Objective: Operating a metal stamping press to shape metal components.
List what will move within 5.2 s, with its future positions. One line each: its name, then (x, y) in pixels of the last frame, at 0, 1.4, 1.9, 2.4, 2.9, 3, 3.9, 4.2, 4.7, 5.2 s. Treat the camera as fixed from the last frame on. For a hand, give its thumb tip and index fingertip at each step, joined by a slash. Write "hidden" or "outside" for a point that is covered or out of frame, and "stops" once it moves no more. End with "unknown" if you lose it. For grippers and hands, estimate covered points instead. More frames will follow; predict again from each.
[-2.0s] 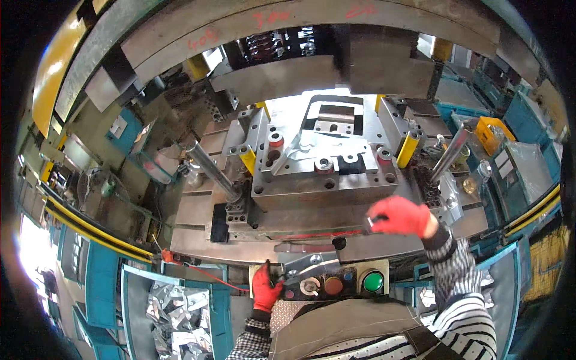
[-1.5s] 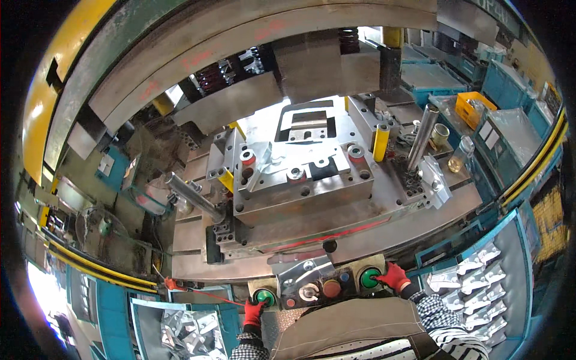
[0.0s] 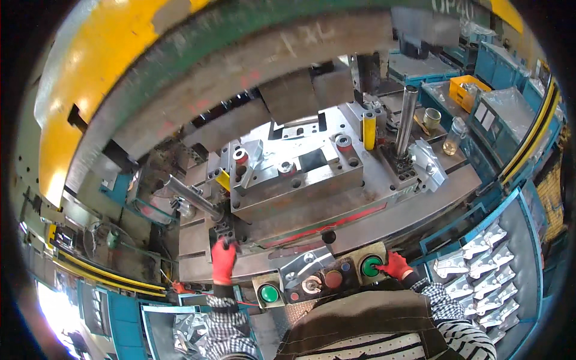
stamped silver metal bracket: (428, 165) (428, 160) (447, 165) (359, 169) (285, 158) (288, 155) (288, 157) (288, 157) hidden hidden
left hand: (231, 251)/(228, 247) (269, 284)/(263, 273) (286, 289)/(268, 280) (286, 283)/(276, 275) (266, 323)/(254, 319) (265, 322)/(253, 319) (270, 299)/(260, 295) (269, 298)/(258, 294) (273, 297)/(259, 292) (266, 294)/(257, 290)
right hand: (374, 268)/(386, 252) (432, 168)/(442, 160) (466, 177)/(464, 174) (380, 163)/(374, 147) (307, 141)/(299, 142) (307, 139)/(301, 140) (375, 269)/(390, 247) (374, 268)/(389, 248) stops

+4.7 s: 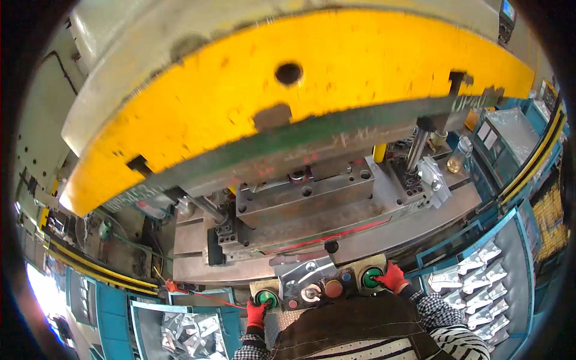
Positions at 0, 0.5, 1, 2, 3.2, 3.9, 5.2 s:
stamped silver metal bracket: hidden hidden hidden (250, 263) (307, 272) stops
stamped silver metal bracket: (434, 181) (434, 181) (434, 181) (431, 177) (414, 197) (300, 159) (292, 158)
left hand: (268, 302)/(254, 296) (263, 298)/(253, 293) (257, 172)/(243, 162) (211, 278)/(207, 263) (287, 287)/(274, 278) (252, 323)/(240, 320) (265, 301)/(255, 295)
right hand: (374, 279)/(387, 262) (373, 278)/(385, 260) (379, 274)/(385, 260) (439, 187)/(447, 179) (446, 199)/(442, 183) (314, 149)/(312, 147) (374, 278)/(385, 267)

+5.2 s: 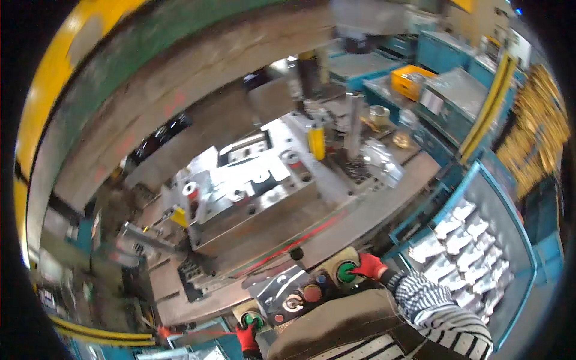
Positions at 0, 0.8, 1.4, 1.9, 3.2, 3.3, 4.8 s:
stamped silver metal bracket: (236, 178) (232, 181) (228, 184) (213, 171) (280, 286) stops
stamped silver metal bracket: (383, 162) (383, 162) (383, 162) (383, 162) (413, 182) (414, 186) (238, 179)
left hand: (255, 323)/(243, 320) (249, 328)/(241, 326) (202, 187)/(188, 181) (183, 189)/(173, 177) (267, 310)/(250, 304) (267, 309)/(251, 302) (253, 325)/(233, 325)
right hand: (350, 271)/(359, 258) (346, 275)/(354, 259) (365, 262)/(365, 252) (408, 191)/(415, 174) (439, 176)/(436, 165) (439, 178)/(436, 165) (349, 255)/(345, 241)

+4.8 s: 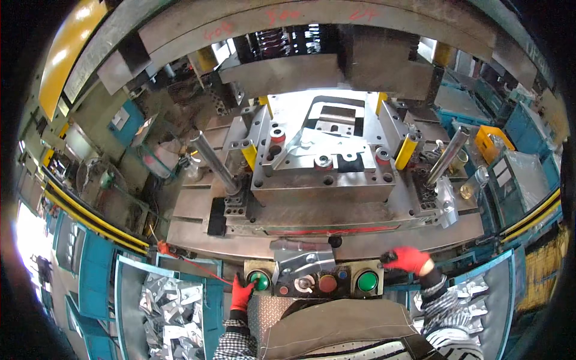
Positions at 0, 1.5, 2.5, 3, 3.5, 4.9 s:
stamped silver metal bracket: (324, 147) hidden (320, 139) (277, 229) (303, 263) (308, 259)
stamped silver metal bracket: (446, 201) (446, 201) (446, 201) (445, 199) (449, 195) (323, 148)
left hand: (254, 282)/(235, 273) (254, 278)/(242, 268) (291, 127)/(283, 116) (227, 238)/(225, 222) (279, 277)/(272, 269) (284, 277)/(273, 264)
right hand: (382, 266)/(384, 252) (367, 285)/(382, 276) (442, 260)/(447, 254) (447, 210)/(456, 205) (454, 205)/(465, 195) (345, 138)/(340, 139)

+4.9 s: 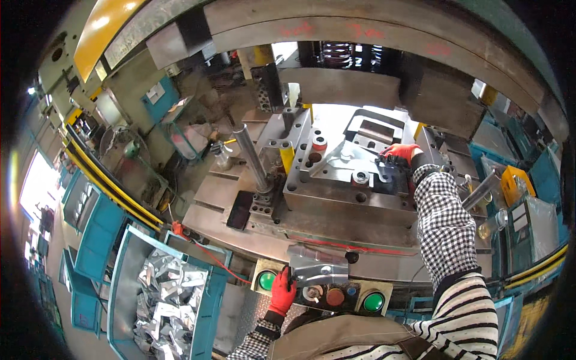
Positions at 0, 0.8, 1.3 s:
left hand: (293, 284)/(285, 270) (287, 278)/(270, 262) (273, 279)/(258, 271)
right hand: (381, 159)/(376, 159) (392, 280)/(394, 263) (376, 287)/(384, 273)

